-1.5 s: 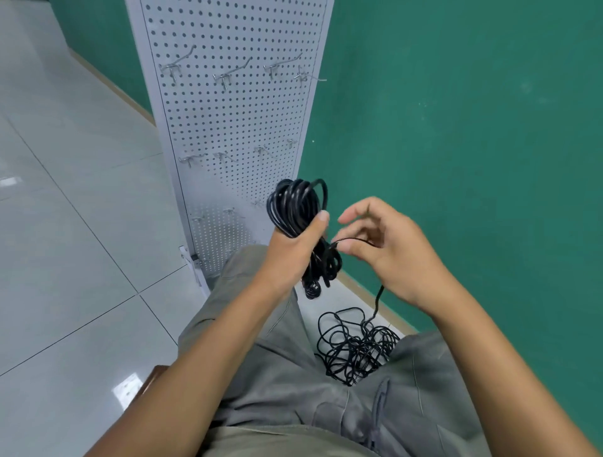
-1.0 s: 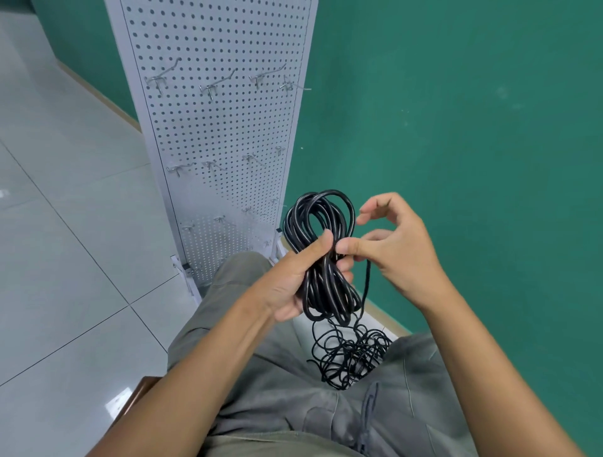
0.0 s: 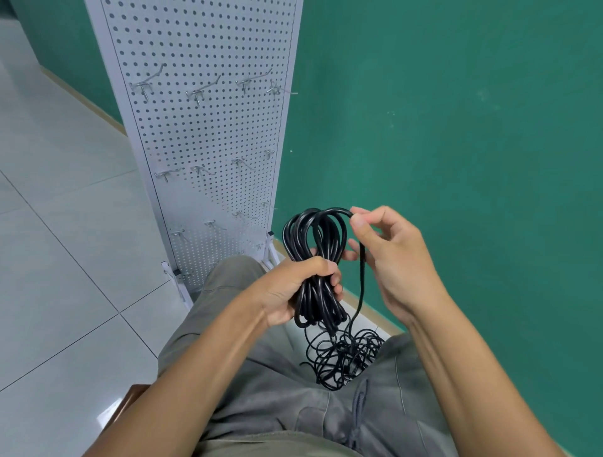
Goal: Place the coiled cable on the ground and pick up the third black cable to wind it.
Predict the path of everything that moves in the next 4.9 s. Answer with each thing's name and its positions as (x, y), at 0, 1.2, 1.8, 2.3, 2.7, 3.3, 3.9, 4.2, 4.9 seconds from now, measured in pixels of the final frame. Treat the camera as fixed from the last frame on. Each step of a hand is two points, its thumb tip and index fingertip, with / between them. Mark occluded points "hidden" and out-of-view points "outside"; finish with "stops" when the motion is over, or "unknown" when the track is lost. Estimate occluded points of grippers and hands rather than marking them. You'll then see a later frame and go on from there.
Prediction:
black power cable, coiled into a bundle: (318, 266) (258, 227) (249, 237) (303, 251) (294, 245) (319, 260) (326, 270) (331, 272) (338, 276)
left hand: (342, 273)/(353, 271) (269, 210)/(277, 214) (262, 226)/(264, 231) (318, 221)/(323, 251) (316, 238)/(323, 239) (341, 267)/(346, 265) (345, 273)/(367, 281) (350, 276)/(373, 279) (361, 262)/(377, 275)
right hand: (354, 217)/(357, 231) (310, 275)/(291, 299) (308, 262)/(286, 251) (312, 246)/(344, 229) (340, 259)/(341, 261) (364, 203)/(351, 209) (330, 216)/(329, 236) (331, 214)/(326, 245) (322, 215)/(350, 238)

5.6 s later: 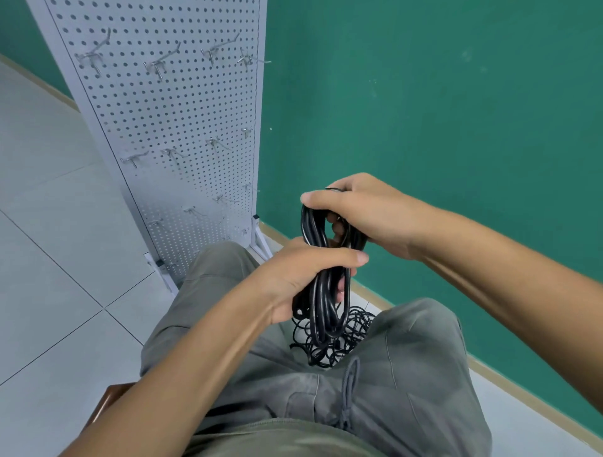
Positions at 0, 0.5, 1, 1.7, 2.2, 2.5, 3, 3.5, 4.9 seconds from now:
black power cable, coiled into a bundle: (328, 264) (337, 253) (324, 220) (169, 189) (233, 215) (214, 210) (279, 232) (320, 254) (285, 235)
left hand: (365, 264)/(356, 269) (385, 254)/(347, 220) (358, 225)/(349, 228) (199, 179)/(194, 186) (255, 206)/(251, 217) (242, 198)/(236, 207) (308, 218)/(296, 234) (359, 264)/(334, 265) (312, 224)/(326, 232)
right hand: (301, 196)/(325, 216) (301, 185)/(337, 212) (321, 126)/(325, 173) (287, 283)/(285, 292) (289, 223)/(277, 224) (351, 195)/(340, 201) (341, 150)/(335, 153) (294, 142)/(291, 137) (355, 169)/(291, 222)

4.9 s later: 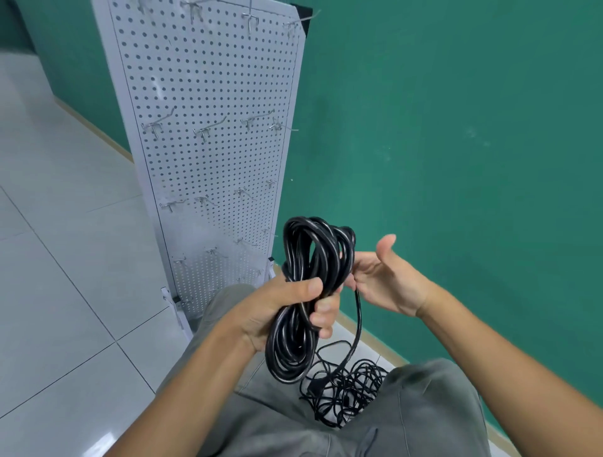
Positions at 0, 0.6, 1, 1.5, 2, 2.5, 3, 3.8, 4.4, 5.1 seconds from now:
black power cable, coiled into a bundle: (308, 292) (320, 299) (315, 295) (295, 285) (308, 310) (334, 330) (342, 317) (320, 297) (308, 294) (322, 314)
left hand: (334, 288)/(345, 293) (349, 287)/(347, 291) (344, 284)/(333, 293) (320, 273)/(312, 293) (341, 319)/(308, 314) (359, 331)/(329, 331) (365, 319)/(347, 324) (332, 274)/(321, 269) (335, 279)/(309, 298) (320, 276)/(340, 311)
right hand: (372, 238)/(312, 278) (339, 294)/(334, 297) (327, 289)/(330, 306) (337, 285)/(340, 301) (364, 302)/(359, 310) (308, 247)/(312, 264) (334, 196)/(302, 264) (335, 288)/(318, 288) (320, 292)/(318, 295) (350, 295)/(346, 301)

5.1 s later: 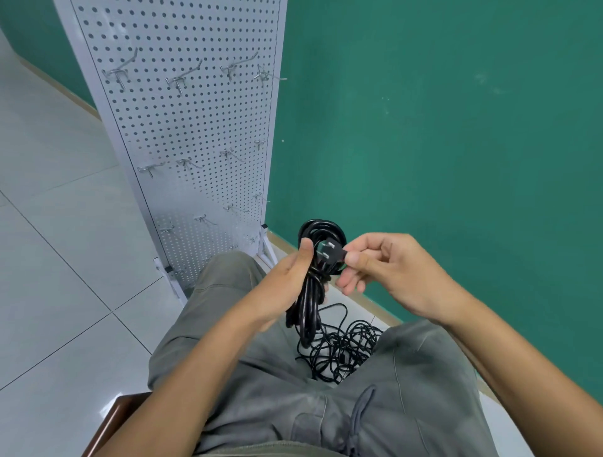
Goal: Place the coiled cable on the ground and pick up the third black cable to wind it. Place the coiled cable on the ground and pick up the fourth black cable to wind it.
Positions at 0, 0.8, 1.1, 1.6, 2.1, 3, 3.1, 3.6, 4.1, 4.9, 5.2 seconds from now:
black power cable, coiled into a bundle: (316, 278) (329, 270) (332, 270) (334, 276) (332, 279) (334, 281) (331, 281) (351, 284) (341, 253) (308, 255) (289, 270)
left hand: (313, 239)/(335, 274) (327, 247)/(337, 242) (333, 253)/(337, 242) (338, 259)/(330, 224) (336, 264)/(339, 242) (337, 265)/(339, 238) (336, 265)/(337, 239) (360, 271)/(351, 233) (358, 223)/(340, 212) (307, 239)/(304, 240) (290, 258)/(286, 260)
right hand: (346, 257)/(341, 263) (344, 247)/(358, 272) (339, 252)/(354, 271) (346, 248)/(361, 265) (346, 257)/(360, 273) (344, 253)/(353, 273) (347, 259)/(349, 274) (375, 257)/(367, 257) (375, 228)/(352, 228) (342, 252)/(341, 255) (329, 283)/(329, 286)

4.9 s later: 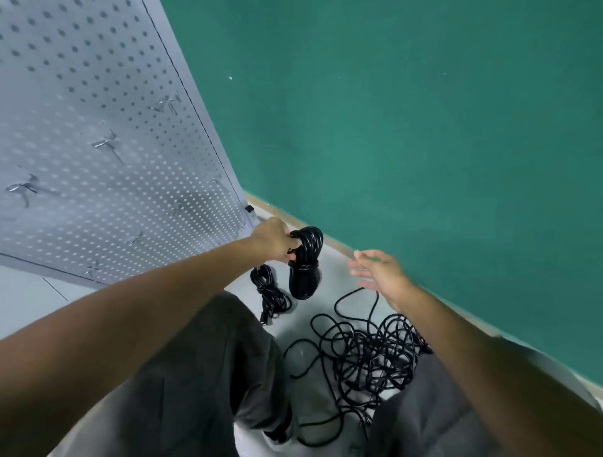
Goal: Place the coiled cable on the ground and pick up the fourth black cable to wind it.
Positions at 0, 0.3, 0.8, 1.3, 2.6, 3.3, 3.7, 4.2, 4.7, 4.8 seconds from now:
black power cable, coiled into a bundle: (304, 262) (289, 267) (287, 275) stops
long loose black power cable: hidden hidden (351, 348) (343, 338) (590, 304) hidden hidden hidden hidden hidden
left hand: (297, 243)/(292, 246) (287, 255)/(282, 258) (279, 264)/(275, 267) (273, 277)/(271, 271) (538, 152)/(534, 232) unknown
right hand: (354, 255)/(353, 256) (344, 287)/(345, 290) (332, 320)/(329, 322) (329, 321)/(337, 329) (540, 256)/(550, 218) unknown

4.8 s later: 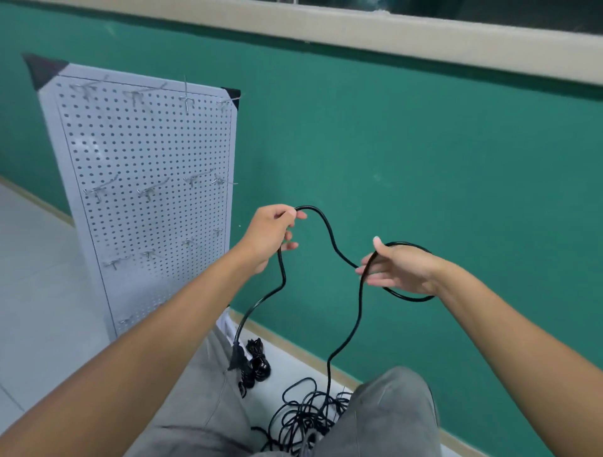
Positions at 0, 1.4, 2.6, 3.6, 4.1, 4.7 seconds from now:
long loose black power cable: (356, 267) (338, 270) (285, 293) (269, 313) (261, 309) (199, 308)
left hand: (290, 214)/(301, 221) (288, 294)/(289, 303) (239, 290)/(251, 283) (260, 297)/(268, 328) (262, 300)/(270, 325) (200, 277)/(205, 298)
right hand: (373, 241)/(363, 265) (352, 240)/(347, 244) (303, 280)/(290, 275) (268, 245)/(270, 266) (277, 242)/(274, 259) (233, 320)/(204, 357)

